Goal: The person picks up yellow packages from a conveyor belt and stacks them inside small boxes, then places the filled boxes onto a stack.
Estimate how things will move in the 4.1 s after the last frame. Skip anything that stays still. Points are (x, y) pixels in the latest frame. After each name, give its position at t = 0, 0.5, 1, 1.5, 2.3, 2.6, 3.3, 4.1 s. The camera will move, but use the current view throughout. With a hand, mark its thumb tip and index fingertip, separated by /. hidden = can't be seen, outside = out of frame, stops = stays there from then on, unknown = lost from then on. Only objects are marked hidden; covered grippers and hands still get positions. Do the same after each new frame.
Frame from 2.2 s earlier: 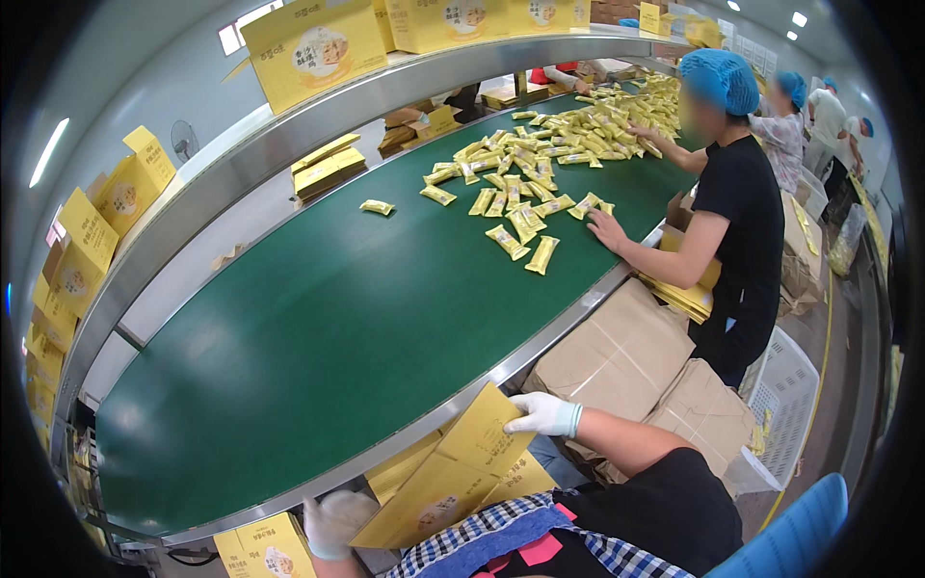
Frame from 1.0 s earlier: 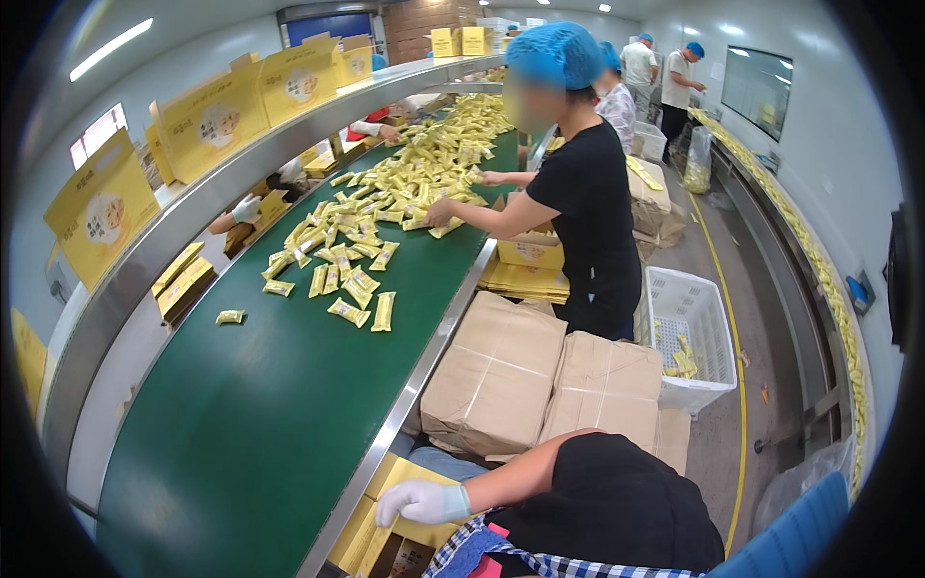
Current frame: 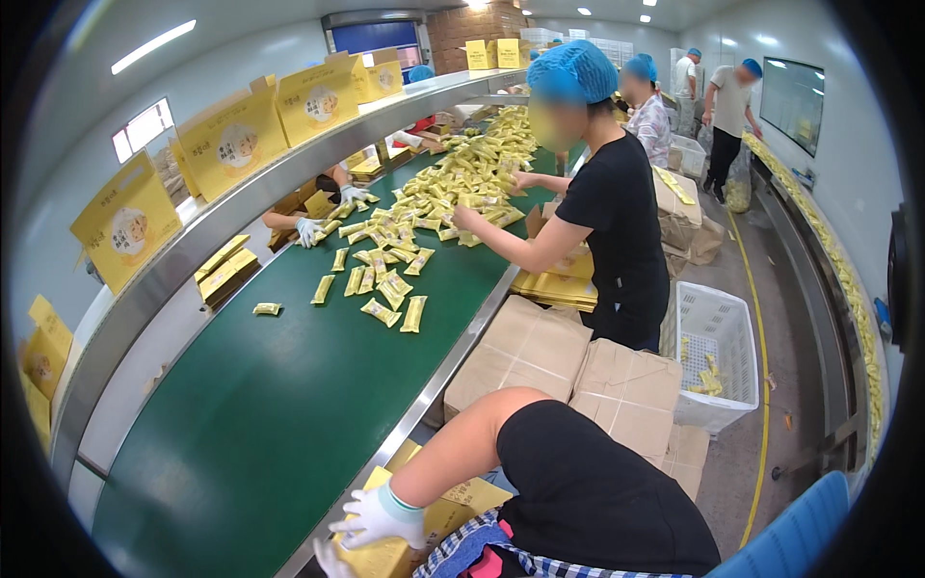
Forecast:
open yellow cardboard box: (393, 527) (386, 536) (413, 515) (403, 475) stops
bunch of yellow snack packs: hidden hidden hidden hidden (354, 419) (354, 419) (354, 419) (389, 422)
left hand: (348, 535)/(311, 528) (367, 536)/(328, 533) (371, 559)/(379, 547) (316, 516)/(289, 509) (313, 514)/(285, 504) (314, 516)/(287, 506) (310, 486)/(284, 478) (391, 449)/(380, 434)
right hand: (422, 545)/(345, 541) (412, 521)/(421, 520) (428, 471)/(429, 473) (395, 343)/(396, 317) (377, 286)/(381, 269) (388, 262)/(405, 244) (369, 387)/(356, 383) (372, 350)/(372, 344)

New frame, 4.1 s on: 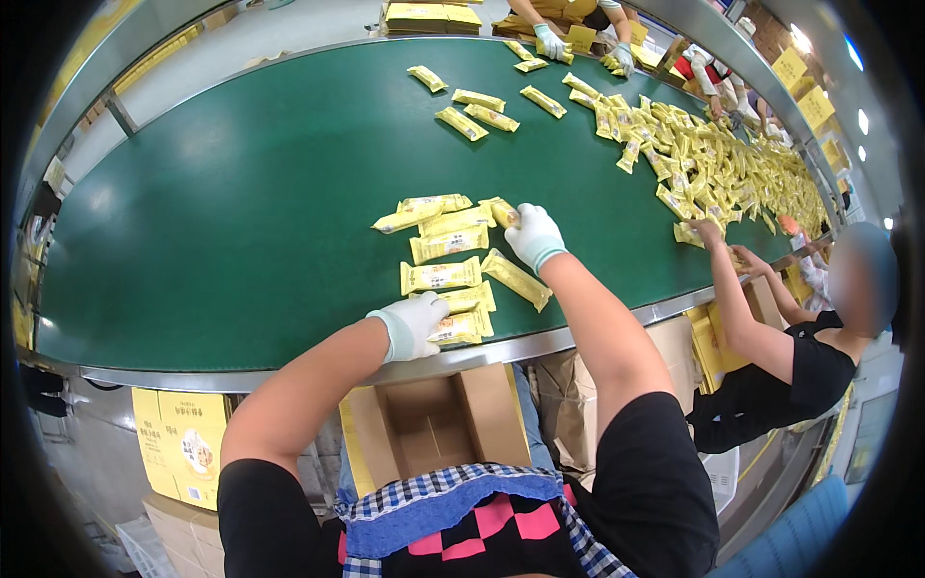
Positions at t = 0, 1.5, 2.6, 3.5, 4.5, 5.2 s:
bunch of yellow snack packs: (503, 214) (536, 309) (535, 310) (476, 357) (474, 365) (474, 365)
bunch of yellow snack packs: (460, 315) (462, 294) (422, 255) (457, 378) (476, 417) (476, 417)
bunch of yellow snack packs: hidden hidden (462, 263) (462, 263) (436, 280) (417, 219)
left hand: (436, 348)/(439, 320) (457, 327)/(448, 285) (426, 287)/(403, 237) (444, 411)/(450, 343) (358, 281)/(340, 258) (360, 307)/(338, 284)
right hand: (511, 224)/(516, 217) (544, 343)/(555, 289) (551, 343)/(552, 278) (468, 387)/(458, 366) (459, 278)/(441, 261) (435, 238)/(427, 208)

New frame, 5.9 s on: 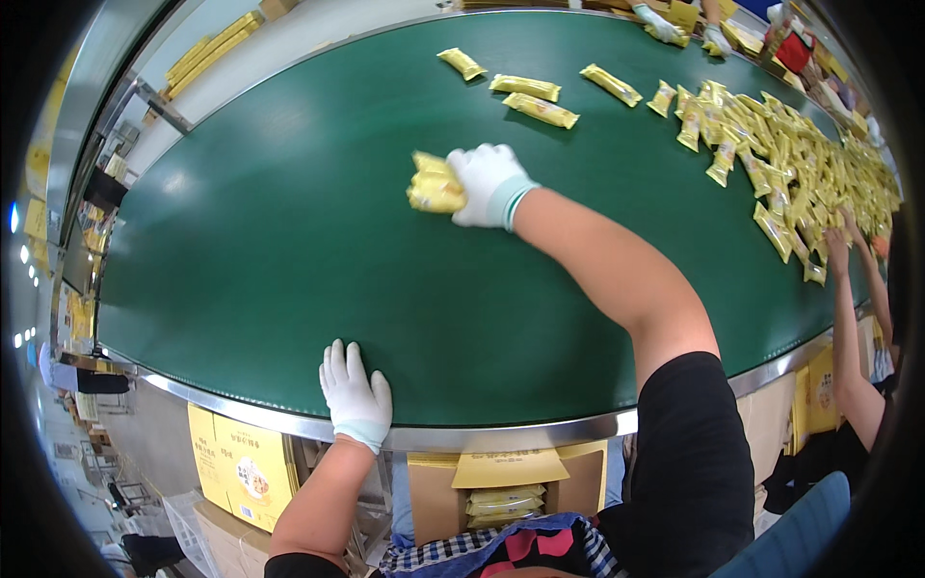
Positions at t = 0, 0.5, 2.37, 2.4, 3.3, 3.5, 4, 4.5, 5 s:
open yellow cardboard box: (506, 491) (506, 491) (535, 477) (537, 482) (523, 509) (530, 503) (544, 494) (538, 506) (534, 505)
flat yellow carton: (240, 465) (240, 465) (240, 465) (240, 465) (240, 465) (262, 469) (274, 466) (289, 474) (304, 483)
bunch of yellow snack packs: (437, 185) (517, 94) (526, 490) (524, 493) hidden hidden hidden hidden hidden
left hand: (374, 376)/(350, 346) (371, 382)/(349, 350) (372, 485)/(337, 465) (352, 494)/(317, 477) (262, 464)/(239, 459) (235, 464)/(225, 465) (240, 467)/(219, 458) (258, 475)/(229, 462) (262, 480)/(260, 473)
right hand: (463, 214)/(459, 168) (511, 121)/(546, 99) (547, 502)/(527, 445) (546, 507)/(526, 452) (585, 513)/(585, 485) (594, 506)/(595, 477) (592, 504)/(595, 477) (572, 515)/(580, 486) (564, 520)/(569, 492)

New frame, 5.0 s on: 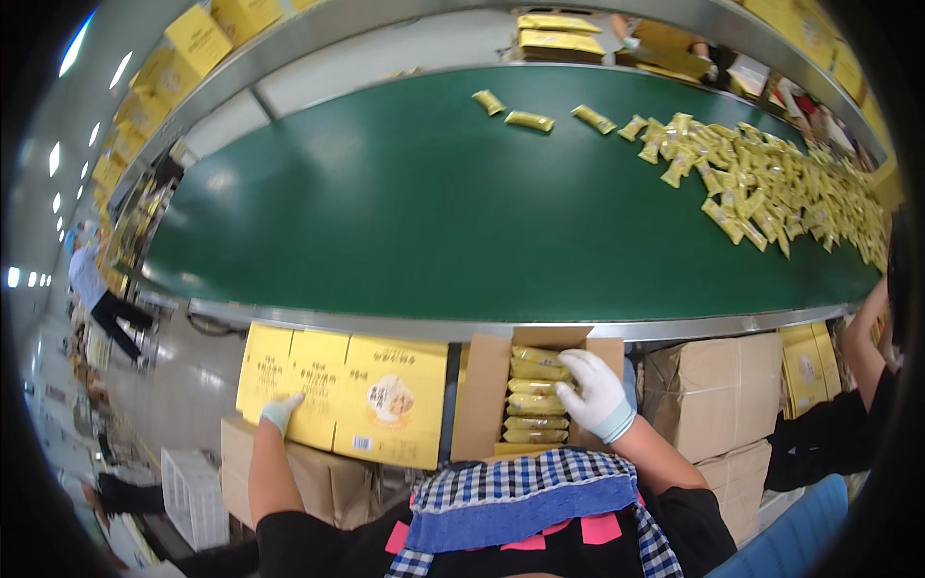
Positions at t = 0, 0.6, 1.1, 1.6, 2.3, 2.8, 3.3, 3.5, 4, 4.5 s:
open yellow cardboard box: (538, 393) (537, 404) (542, 399) (542, 399) (542, 399) (542, 399) (554, 402) (553, 400) (564, 387) (535, 400)
flat yellow carton: (344, 393) (245, 340) (415, 221) (415, 164) (703, 123) (589, 143) (379, 338) (303, 376) (290, 396) (304, 396)
left hand: (301, 397)/(297, 398) (173, 394)/(186, 380) (319, 274)/(331, 267) (434, 300)/(412, 280) (422, 299)/(406, 277) (412, 280)/(397, 267) (394, 392)/(389, 358) (321, 409)/(311, 392) (379, 411)/(325, 385) (454, 411)/(426, 377)
right hand: (560, 387)/(562, 359) (583, 371)/(577, 349) (479, 220)/(471, 217) (451, 197)/(447, 188) (683, 161)/(685, 167) (605, 240)/(600, 229) (522, 377)/(506, 372) (553, 378)/(534, 364) (658, 343)/(660, 317) (578, 400)/(619, 349)

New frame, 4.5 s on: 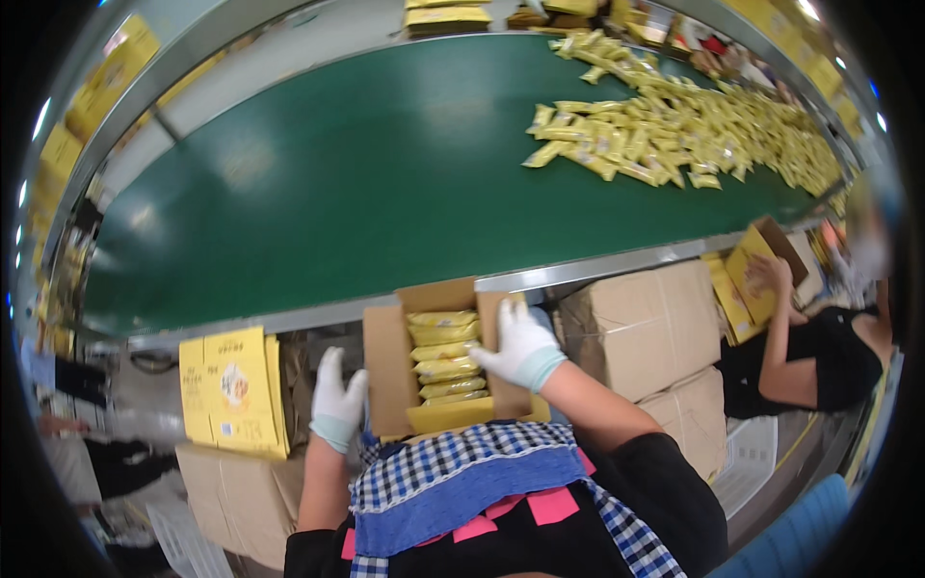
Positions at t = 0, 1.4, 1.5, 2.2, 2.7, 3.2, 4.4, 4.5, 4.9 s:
open yellow cardboard box: (445, 358) (439, 366) (437, 363) (452, 375) (465, 361) stops
bunch of yellow snack packs: hidden hidden hidden hidden hidden hidden (452, 227) (438, 229) (391, 246)
bunch of yellow snack packs: hidden hidden hidden hidden hidden hidden (447, 267) (447, 267) (477, 259)
left hand: (365, 376)/(336, 349) (372, 423)/(364, 400) (345, 413)/(329, 386) (426, 462)/(443, 458) (359, 286)/(339, 268) (362, 293)/(341, 271) (432, 239)/(437, 217) (422, 246)/(418, 227) (392, 261)/(374, 254)
right hand: (478, 349)/(513, 296) (483, 333)/(476, 309) (484, 328)/(480, 303) (460, 365)/(454, 338) (596, 182)/(620, 173) (591, 158)/(606, 155) (473, 282)/(473, 261) (477, 278)/(479, 260) (510, 274)/(507, 244)

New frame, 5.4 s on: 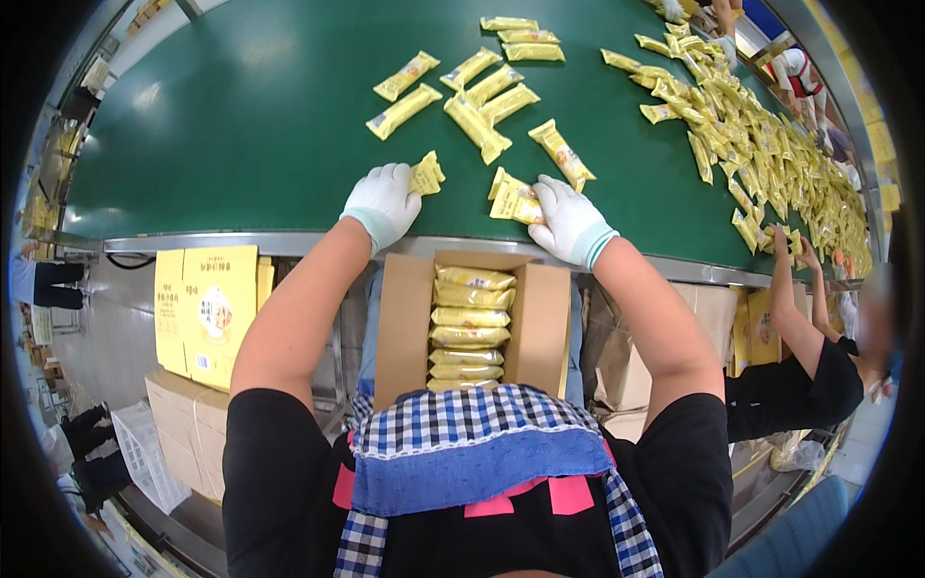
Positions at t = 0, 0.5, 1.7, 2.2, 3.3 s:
bunch of yellow snack packs: (425, 175) (414, 182) (375, 147) (328, 153) (391, 178)
bunch of yellow snack packs: (515, 199) (521, 185) (437, 157) (371, 194) (573, 191)
left hand: (410, 192)/(401, 181) (407, 206)/(395, 168) (382, 174)/(352, 131) (342, 178)/(303, 146) (390, 220)/(366, 146)
right hand: (534, 221)/(537, 182) (529, 215)/(546, 182) (443, 189)/(473, 160) (396, 226)/(398, 174) (573, 246)/(600, 163)

